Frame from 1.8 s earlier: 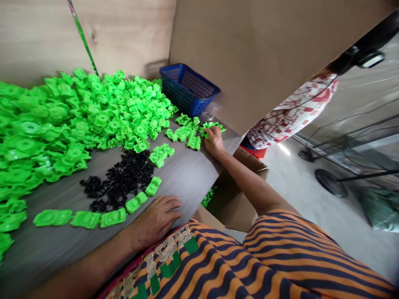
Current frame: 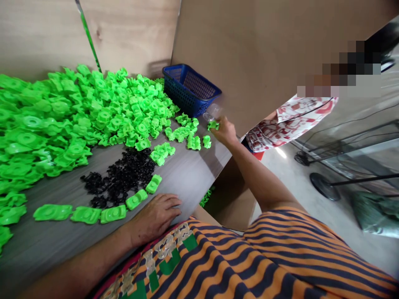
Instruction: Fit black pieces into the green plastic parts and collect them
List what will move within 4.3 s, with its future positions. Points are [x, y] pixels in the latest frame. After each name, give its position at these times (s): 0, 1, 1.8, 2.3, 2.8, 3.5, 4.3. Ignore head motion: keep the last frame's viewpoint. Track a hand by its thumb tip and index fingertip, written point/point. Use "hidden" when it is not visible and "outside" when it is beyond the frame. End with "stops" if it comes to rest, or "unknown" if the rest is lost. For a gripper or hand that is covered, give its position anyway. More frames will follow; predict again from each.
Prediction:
green plastic car with wheels: [213, 125] [212, 125] [205, 127] [197, 121] [195, 120] hidden hidden
right hand: [212, 128]/[215, 120] [209, 128]/[216, 123] [206, 125]/[201, 124] [196, 117]/[194, 116] [192, 118]/[194, 115] [207, 126]/[207, 121] [220, 130]/[221, 126]

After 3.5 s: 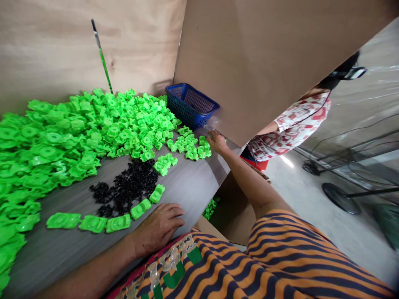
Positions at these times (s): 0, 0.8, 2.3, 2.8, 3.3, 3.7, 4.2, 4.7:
green plastic car with wheels: [223, 139] [220, 137] [211, 143] [211, 144] [211, 144] [211, 144] hidden hidden
bunch of green plastic cars: [179, 145] [179, 145] [179, 145] [177, 144] [176, 144] [184, 149] [191, 150] [193, 154]
right hand: [207, 137]/[207, 133] [221, 141]/[221, 137] [216, 140]/[212, 138] [177, 147]/[172, 145] [173, 149]/[167, 144] [177, 153]/[170, 147] [183, 156]/[178, 150] [181, 131]/[178, 125]

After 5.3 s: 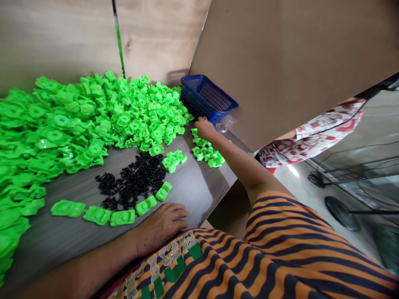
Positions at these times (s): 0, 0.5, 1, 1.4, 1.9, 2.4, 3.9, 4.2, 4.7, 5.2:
green plastic car body: hidden hidden hidden hidden hidden [206, 129] [186, 125] [143, 118] [55, 143] [5, 153]
left hand: [185, 233]/[186, 229] [180, 226]/[187, 228] [181, 226]/[186, 228] [181, 225]/[186, 227] [179, 225]/[186, 228] [178, 224]/[186, 227] [180, 226]/[186, 227] [129, 168]/[127, 148] [90, 145]/[78, 139] [57, 147]/[38, 127]
right hand: [198, 129]/[193, 129] [207, 132]/[197, 129] [207, 133]/[201, 126] [206, 131]/[202, 129] [208, 131]/[202, 128] [210, 130]/[204, 127] [186, 123]/[184, 123] [147, 124]/[141, 128] [95, 139]/[83, 142] [115, 153]/[114, 158]

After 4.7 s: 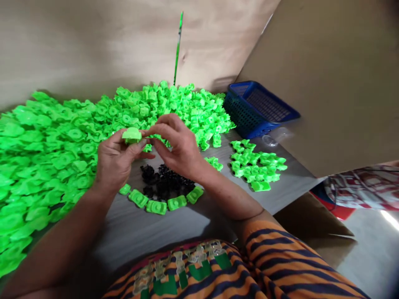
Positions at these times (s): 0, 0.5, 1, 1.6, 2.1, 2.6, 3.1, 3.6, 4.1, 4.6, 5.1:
green plastic car body: [132, 135] [109, 138] [113, 137] [132, 138] [138, 142] [143, 140] [147, 142] [146, 143] stops
black wheel axle piece: hidden hidden [146, 164] [152, 155] [156, 144] [148, 135] [148, 138] [149, 138] [148, 137] stops
left hand: [153, 140]/[143, 135] [134, 138]/[128, 123] [111, 124]/[123, 115] [135, 130]/[131, 123] [139, 134]/[140, 128] [142, 137]/[142, 125] [147, 147]/[150, 130] [146, 140]/[149, 131] [147, 140]/[149, 133] stops
right hand: [154, 136]/[145, 137] [159, 151]/[157, 155] [152, 165]/[147, 167] [156, 158]/[153, 161] [157, 145]/[159, 147] [151, 138]/[157, 142] [150, 138]/[156, 141] [154, 139]/[157, 142] [152, 139]/[154, 142] [149, 140]/[153, 144] [147, 138]/[153, 143]

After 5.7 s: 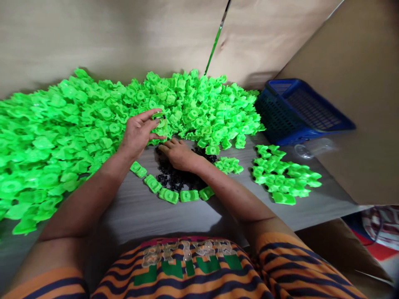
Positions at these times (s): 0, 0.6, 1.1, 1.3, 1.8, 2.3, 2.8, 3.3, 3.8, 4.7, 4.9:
black wheel axle piece: [158, 118] [160, 119] [162, 120] [163, 120] [165, 122] [166, 120] [166, 117] [165, 116] [166, 116] [166, 119] [165, 120]
black wheel axle piece: hidden [166, 152] [175, 148] [174, 142] [170, 135] [171, 136] [172, 133] [172, 131] [172, 129] [170, 131] [169, 132]
right hand: [169, 155]/[159, 148] [171, 153]/[167, 154] [179, 150]/[182, 148] [177, 142]/[182, 140] [170, 135]/[174, 138] [172, 134]/[174, 137] [170, 131]/[175, 132] [170, 132]/[175, 134] [168, 128]/[175, 131] [166, 129]/[173, 133] [165, 129]/[173, 133]

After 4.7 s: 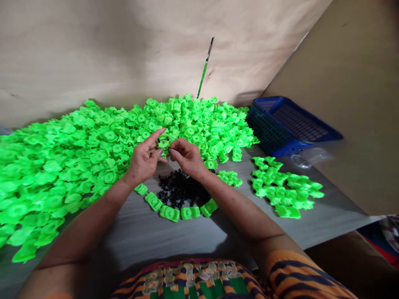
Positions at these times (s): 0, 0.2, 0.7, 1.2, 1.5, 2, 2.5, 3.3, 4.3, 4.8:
green plastic car body: [164, 144] [164, 145] [160, 141] [165, 141] [168, 143] [167, 146] [196, 168] [259, 171] hidden hidden
black wheel axle piece: [163, 140] [163, 141] [158, 135] [164, 137] [167, 138] [166, 141] [196, 163] hidden hidden hidden
green plastic car body: hidden hidden hidden hidden hidden hidden hidden [232, 180] [236, 181] [200, 187]
left hand: [171, 150]/[166, 128] [171, 151]/[165, 129] [163, 147]/[159, 124] [171, 151]/[166, 124] [172, 153]/[170, 129] [174, 154]/[165, 125] [186, 175]/[187, 147] [184, 176]/[189, 172] [186, 180]/[189, 175] [209, 195]/[205, 176]
right hand: [164, 149]/[171, 151] [163, 149]/[170, 151] [208, 141]/[205, 148] [170, 150]/[170, 138] [166, 149]/[171, 140] [164, 146]/[171, 146] [198, 168]/[203, 171] [252, 173]/[250, 167] [239, 188]/[229, 177] [195, 202]/[195, 189]

